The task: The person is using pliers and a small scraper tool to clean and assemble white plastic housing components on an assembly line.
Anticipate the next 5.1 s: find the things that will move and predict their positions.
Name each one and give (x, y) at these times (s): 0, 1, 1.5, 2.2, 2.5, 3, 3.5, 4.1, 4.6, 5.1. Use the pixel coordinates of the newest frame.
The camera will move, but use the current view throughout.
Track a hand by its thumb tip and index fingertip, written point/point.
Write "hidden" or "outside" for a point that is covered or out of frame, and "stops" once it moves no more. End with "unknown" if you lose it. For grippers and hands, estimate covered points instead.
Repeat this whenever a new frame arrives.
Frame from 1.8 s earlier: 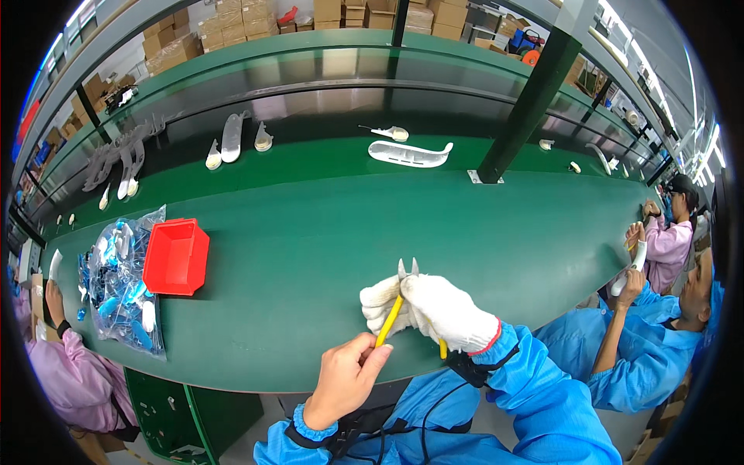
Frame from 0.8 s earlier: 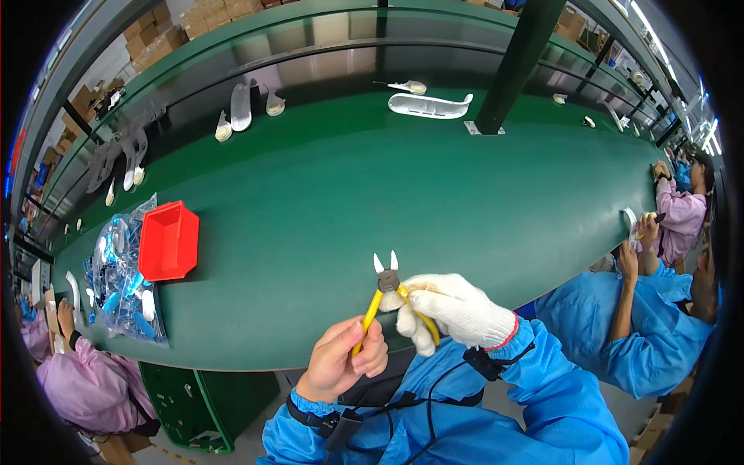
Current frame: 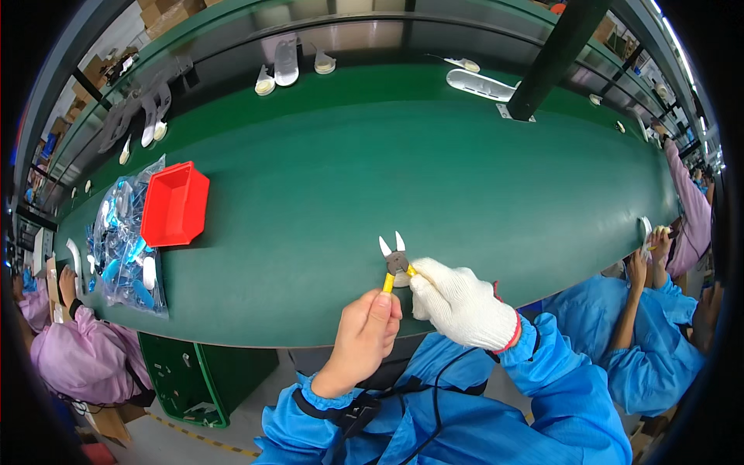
yellow-handled cutting pliers: (398, 270) (401, 267) (409, 259) (361, 160) (385, 61) (402, 52) (437, 48) (374, 245) (404, 239) (369, 272)
white plastic housing shell: (286, 64) (286, 64) (286, 64) (286, 64) (286, 64) (343, 46) (336, 40) (331, 339) (341, 333) (352, 336)
left hand: (387, 293)/(397, 314) (391, 298)/(398, 326) (387, 294)/(389, 305) (186, 454)/outside (123, 426)/outside (332, 315)/(326, 318) (317, 304)/(310, 302) (330, 326)/(392, 329) (357, 348)/(386, 331) (350, 329)/(399, 344)
right hand: (417, 281)/(405, 276) (413, 281)/(404, 280) (400, 289)/(389, 234) (343, 174)/(355, 180) (373, 74)/(386, 77) (380, 63)/(402, 68) (419, 52)/(421, 56) (355, 282)/(351, 264) (381, 252)/(375, 235) (348, 278)/(352, 294)

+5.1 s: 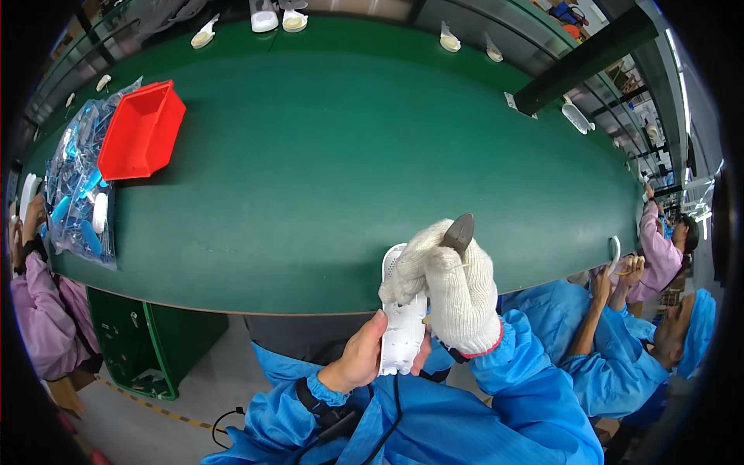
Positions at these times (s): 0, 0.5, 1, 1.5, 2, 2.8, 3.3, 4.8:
yellow-handled cutting pliers: (457, 238) (456, 221) (447, 215) (474, 200) (475, 221) (476, 220) (464, 241) (472, 225)
white plastic housing shell: (402, 316) (403, 316) (398, 316) (394, 306) (397, 306) (399, 307) (395, 269) (399, 266)
left hand: (378, 305)/(430, 324) (382, 311)/(430, 333) (382, 310)/(425, 343) (380, 312)/(431, 330) (382, 316)/(430, 335) (394, 357)/(411, 344) (400, 321)/(411, 321) (402, 319)/(414, 321)
right hand: (440, 242)/(416, 263) (429, 230)/(411, 250) (427, 213)/(407, 245) (458, 198)/(435, 227) (457, 214)/(437, 243) (449, 214)/(432, 236) (441, 237)/(420, 259) (443, 221)/(429, 249)

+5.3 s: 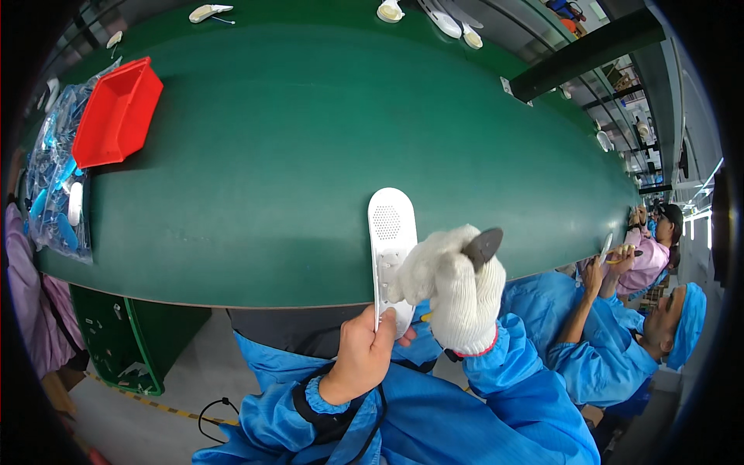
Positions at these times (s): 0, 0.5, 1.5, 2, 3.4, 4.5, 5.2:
yellow-handled cutting pliers: (480, 250) (470, 270) (482, 249) (503, 252) hidden (483, 102) (414, 16)
white plastic housing shell: (391, 258) (391, 253) (391, 256) (403, 264) (483, 281) (426, 64) (398, 16)
left hand: (391, 311)/(405, 315) (393, 311)/(406, 314) (392, 313)/(405, 315) (394, 324)/(399, 306) (431, 344)/(470, 309) (305, 251)/(295, 199) (271, 235)/(277, 225)
right hand: (453, 254)/(434, 261) (430, 277)/(423, 270) (467, 246)/(439, 272) (463, 249)/(467, 221) (497, 277)/(464, 251) (465, 94)/(465, 79) (416, 22)/(426, 20)

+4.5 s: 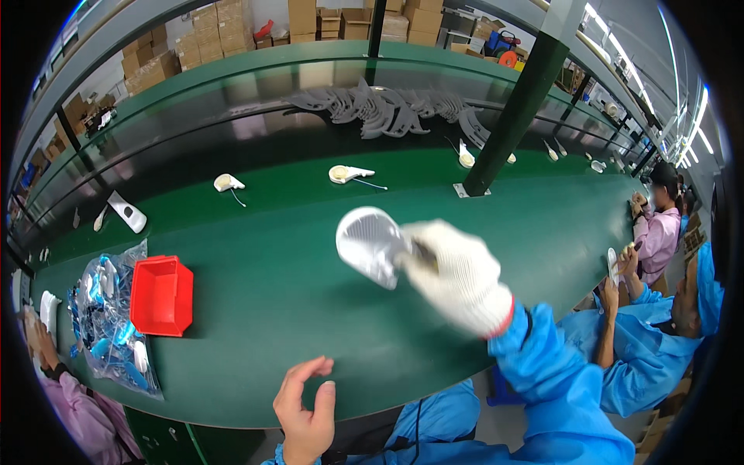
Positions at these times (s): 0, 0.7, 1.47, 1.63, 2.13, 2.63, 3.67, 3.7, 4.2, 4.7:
yellow-handled cutting pliers: (421, 255) (366, 168) (378, 219) (375, 219) (313, 270) (307, 288) (275, 324) (272, 324) (299, 263) (214, 235)
white plastic housing shell: (372, 246) (353, 174) (394, 177) stops
left hand: (331, 386)/(316, 357) (307, 378)/(310, 371) (289, 370)/(293, 362) (286, 369)/(290, 361) (263, 372)/(269, 365) (248, 382)/(254, 377) (220, 381)/(225, 374) (219, 381)/(224, 374) (199, 381)/(203, 375) (197, 374)/(199, 369)
right hand: (405, 257)/(405, 241) (369, 174)/(377, 167) (364, 225)/(366, 234) (360, 226)/(363, 239) (305, 280)/(313, 279) (299, 279)/(286, 286) (282, 326)/(287, 315) (281, 326)/(286, 314) (283, 262)/(278, 270) (197, 250)/(216, 244)

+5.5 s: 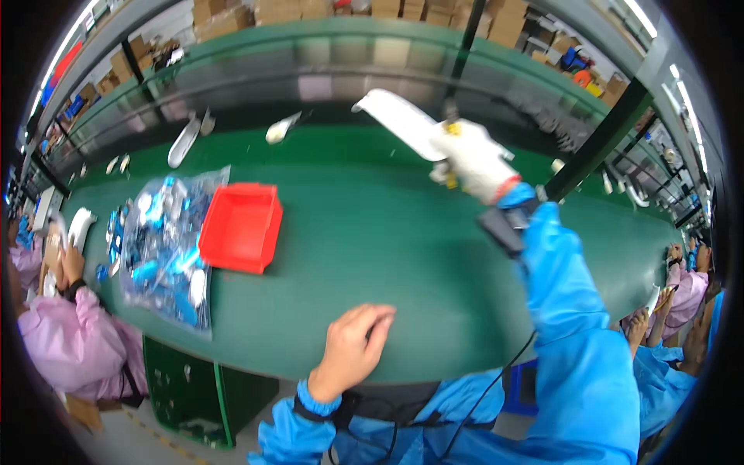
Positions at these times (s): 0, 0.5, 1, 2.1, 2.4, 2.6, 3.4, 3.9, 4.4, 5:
yellow-handled cutting pliers: (451, 128) (547, 264) (541, 271) (510, 304) (482, 314) (481, 308) (482, 300) (485, 299) (484, 297) (489, 321)
white plastic housing shell: (402, 121) (485, 336) (484, 326) (450, 371) (452, 375) (450, 371) stops
left hand: (386, 317)/(390, 311) (373, 267)/(388, 263) (409, 285)/(413, 284) (425, 369)/(467, 378) (425, 368)/(468, 381) (423, 364)/(470, 378) (428, 365)/(469, 379) (428, 365)/(469, 379) (428, 368)/(469, 381) (429, 369)/(469, 374)
right hand: (432, 135)/(435, 143) (531, 280)/(523, 270) (519, 282)/(515, 272) (499, 310)/(477, 326) (462, 319)/(454, 327) (458, 315)/(450, 321) (462, 306)/(451, 316) (466, 305)/(452, 318) (464, 304)/(451, 317) (462, 330)/(454, 333)

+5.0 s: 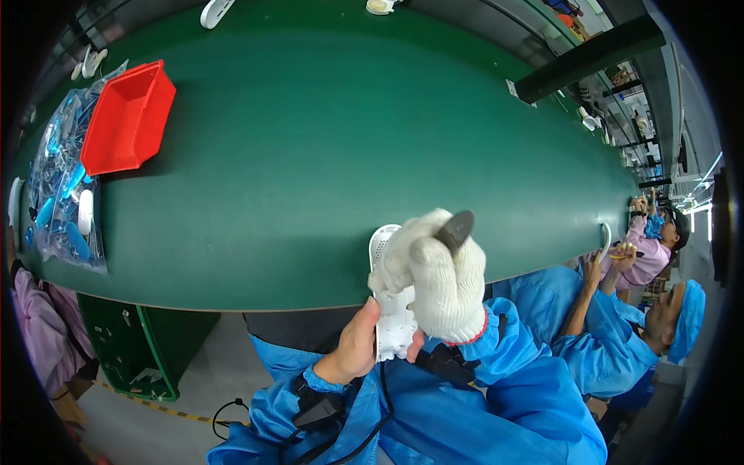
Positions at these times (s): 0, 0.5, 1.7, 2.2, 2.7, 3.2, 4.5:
yellow-handled cutting pliers: (453, 234) (471, 206) (465, 210) (489, 205) (473, 233) (469, 235) (475, 254)
white plastic housing shell: (393, 302) (393, 293) (391, 288) (393, 266) (390, 256) stops
left hand: (368, 295)/(422, 303) (369, 294)/(422, 309) (395, 349)/(407, 330) (393, 311)/(411, 316) stops
right hand: (412, 245)/(401, 248) (445, 203)/(427, 234) (441, 204)/(418, 225) (467, 192)/(437, 228) (444, 236)/(425, 244) (442, 228)/(421, 243) (438, 251)/(430, 267)

